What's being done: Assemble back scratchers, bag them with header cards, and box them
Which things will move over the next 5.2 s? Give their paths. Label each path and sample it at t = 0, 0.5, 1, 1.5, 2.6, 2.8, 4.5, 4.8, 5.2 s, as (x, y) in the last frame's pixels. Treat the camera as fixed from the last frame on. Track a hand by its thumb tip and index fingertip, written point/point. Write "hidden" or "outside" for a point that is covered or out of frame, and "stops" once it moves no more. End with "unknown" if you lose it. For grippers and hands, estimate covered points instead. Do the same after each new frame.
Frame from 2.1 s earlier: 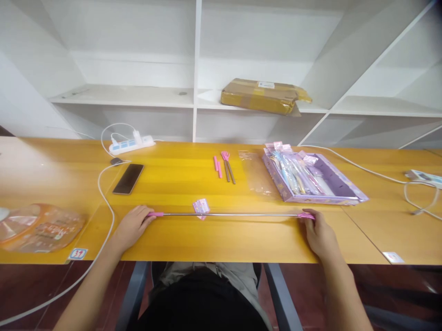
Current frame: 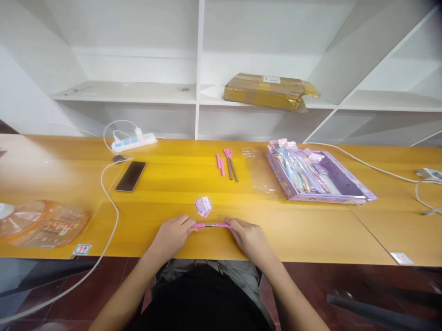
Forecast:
pink telescopic back scratcher: (210, 225) (231, 222) (230, 219) (233, 218) (215, 225) (215, 225) (232, 228) (233, 221) (223, 206)
left hand: (198, 229)/(194, 230) (144, 218)/(147, 218) (151, 217)/(148, 218) (156, 221)/(156, 220) (202, 228)/(199, 231) (202, 228)/(199, 230) (135, 225)/(139, 223) (143, 220)/(147, 216) (189, 212)/(191, 209)
right hand: (229, 227)/(223, 224) (320, 226)/(313, 219) (310, 224)/(307, 221) (310, 220)/(315, 218) (236, 227)/(230, 221) (235, 226)/(230, 221) unknown

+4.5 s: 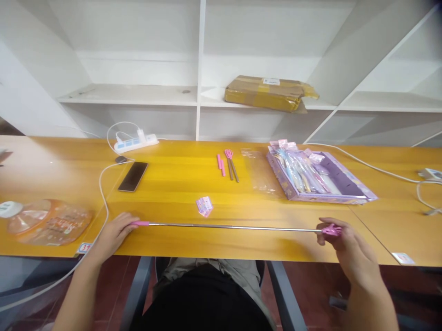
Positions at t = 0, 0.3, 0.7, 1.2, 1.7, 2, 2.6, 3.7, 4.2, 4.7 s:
pink telescopic back scratcher: (233, 227) (234, 220) (225, 205) (211, 179) (199, 175) (198, 174) (208, 181) (211, 191) (209, 193) (201, 187)
clear plastic bag: (258, 170) (258, 170) (258, 170) (258, 170) (254, 162) (246, 147) (193, 175) (179, 165) (182, 160) (175, 160)
left hand: (138, 223)/(142, 222) (146, 218)/(149, 215) (191, 210)/(192, 208) (202, 188)/(197, 195) (194, 187)/(195, 182) (196, 189)/(200, 189) (210, 203)/(208, 210) (182, 174)/(182, 179) (194, 184)/(194, 183) (184, 175)/(184, 176)

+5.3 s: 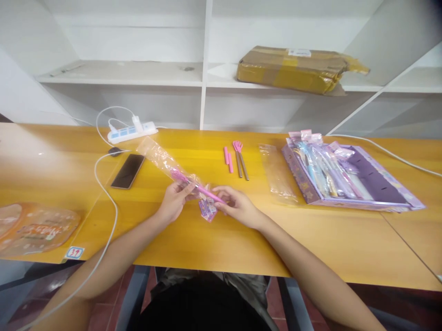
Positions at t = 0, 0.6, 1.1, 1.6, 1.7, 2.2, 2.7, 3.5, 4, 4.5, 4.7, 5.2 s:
pink telescopic back scratcher: (195, 186) (193, 186) (189, 182) (187, 181) (187, 181) (192, 184) (191, 182) (202, 186) (215, 218) (208, 247) (207, 248) (206, 253)
clear plastic bag: (175, 171) (185, 178) (187, 179) (187, 182) (186, 180) (190, 180) (188, 179) (199, 181) (214, 212) (209, 252) (208, 254) (207, 258)
pink and purple header card: (208, 209) (208, 209) (208, 209) (208, 209) (208, 209) (208, 209) (208, 209) (208, 209) (208, 209) (208, 209) (208, 209) (221, 201)
left hand: (196, 185)/(195, 187) (200, 190)/(200, 191) (203, 193)/(203, 194) (199, 188)/(200, 190) (200, 189)/(200, 190) (210, 206)/(208, 195) (209, 205)/(206, 192) (211, 210)/(211, 199) (213, 220)/(217, 215) (204, 197)/(204, 192) (203, 195)/(201, 196) (201, 190)/(196, 202)
right hand: (214, 204)/(212, 198) (213, 211)/(218, 204) (212, 216)/(215, 201) (216, 213)/(215, 215) (217, 214)/(215, 215) (213, 208)/(210, 195) (215, 204)/(214, 192) (214, 204)/(214, 211) (214, 207)/(212, 207) (215, 204)/(216, 209) (215, 203)/(212, 192) (216, 200)/(221, 198)

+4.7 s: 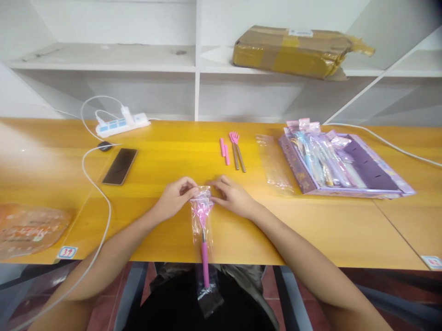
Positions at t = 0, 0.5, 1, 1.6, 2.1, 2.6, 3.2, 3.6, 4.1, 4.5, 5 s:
pink telescopic back scratcher: (204, 243) (203, 247) (201, 262) (202, 262) (202, 262) (202, 261) (201, 261) (201, 259) (200, 260) (206, 250) (205, 248)
clear plastic bag: (204, 248) (204, 253) (201, 257) (202, 259) (203, 258) (202, 256) (201, 257) (201, 256) (200, 256) (206, 252) (205, 250)
pink and purple header card: (205, 195) (215, 195) (211, 198) (214, 194) (211, 196) (208, 196) (204, 206) (203, 207) (203, 211) (210, 199) (208, 196)
left hand: (199, 189)/(196, 190) (196, 184)/(191, 197) (200, 188)/(195, 202) (207, 208)/(204, 197) (204, 196)/(201, 194) (201, 192)/(201, 191) (201, 191)/(201, 190) (200, 190)/(199, 189) (201, 191)/(201, 190) (211, 211)/(211, 206) (209, 207)/(211, 202)
right hand: (211, 197)/(208, 186) (212, 194)/(217, 191) (212, 200)/(208, 192) (215, 195)/(208, 187) (213, 200)/(213, 189) (211, 201)/(208, 189) (210, 203)/(200, 194) (215, 205)/(203, 197) (209, 201)/(206, 186) (216, 189)/(214, 188) (213, 199)/(210, 200)

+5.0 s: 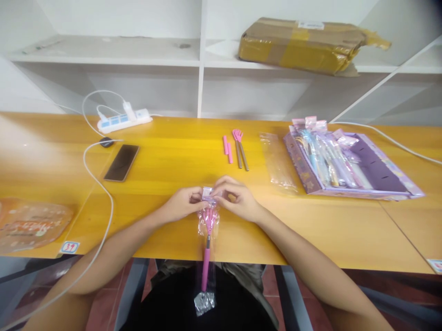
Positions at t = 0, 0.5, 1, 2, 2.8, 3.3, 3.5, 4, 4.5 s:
pink telescopic back scratcher: (207, 246) (207, 249) (208, 248) (208, 199) (336, 151) (340, 158) stops
clear plastic bag: (207, 248) (207, 250) (208, 250) (204, 195) (338, 149) (341, 156) stops
pink and purple header card: (210, 194) (210, 193) (211, 194) (183, 159) (317, 122) stops
metal rod with pink claw: (242, 152) (242, 152) (242, 152) (242, 152) (242, 152) (242, 152) (242, 152) (243, 146) (230, 142)
left hand: (211, 205)/(213, 200) (209, 198)/(209, 201) (208, 198)/(207, 205) (198, 182)/(191, 172) (198, 181)/(198, 180) (198, 181)/(199, 181) stops
right hand: (215, 197)/(213, 198) (211, 199)/(213, 191) (213, 199)/(208, 191) (210, 212)/(208, 206) (336, 157)/(335, 154) (341, 156)/(348, 148) (302, 149)/(297, 146) (245, 153)/(250, 153) (229, 153)/(236, 154)

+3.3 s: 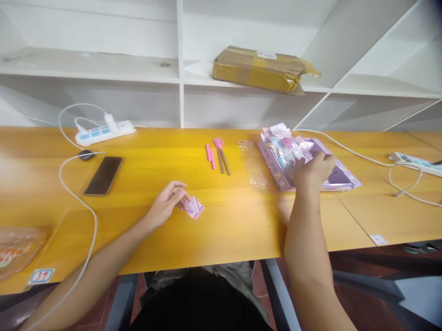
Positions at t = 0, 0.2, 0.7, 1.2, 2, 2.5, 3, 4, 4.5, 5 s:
metal rod with pink claw: (224, 158) (224, 158) (224, 154) (212, 151) (205, 156) (218, 174) (230, 179) (227, 180) (221, 179) (219, 179)
pink handle grip: (213, 159) (213, 159) (213, 159) (213, 159) (210, 163) (176, 190) (189, 201) (188, 200) stops
left hand: (184, 189)/(185, 189) (185, 190)/(186, 190) (184, 190)/(186, 190) (184, 192)/(186, 191) (184, 191)/(186, 191) (183, 189)/(184, 197) (193, 200)/(195, 204) (190, 202)/(198, 194) (186, 196)/(192, 193) (186, 198)/(193, 193)
right hand: (302, 159)/(306, 152) (272, 155)/(268, 152) (227, 160)/(231, 160) (212, 161)/(219, 162) (206, 168)/(209, 171) (206, 188)/(201, 199) (220, 175)/(216, 185) (214, 181)/(206, 190) (246, 158)/(240, 166) (243, 159)/(239, 170)

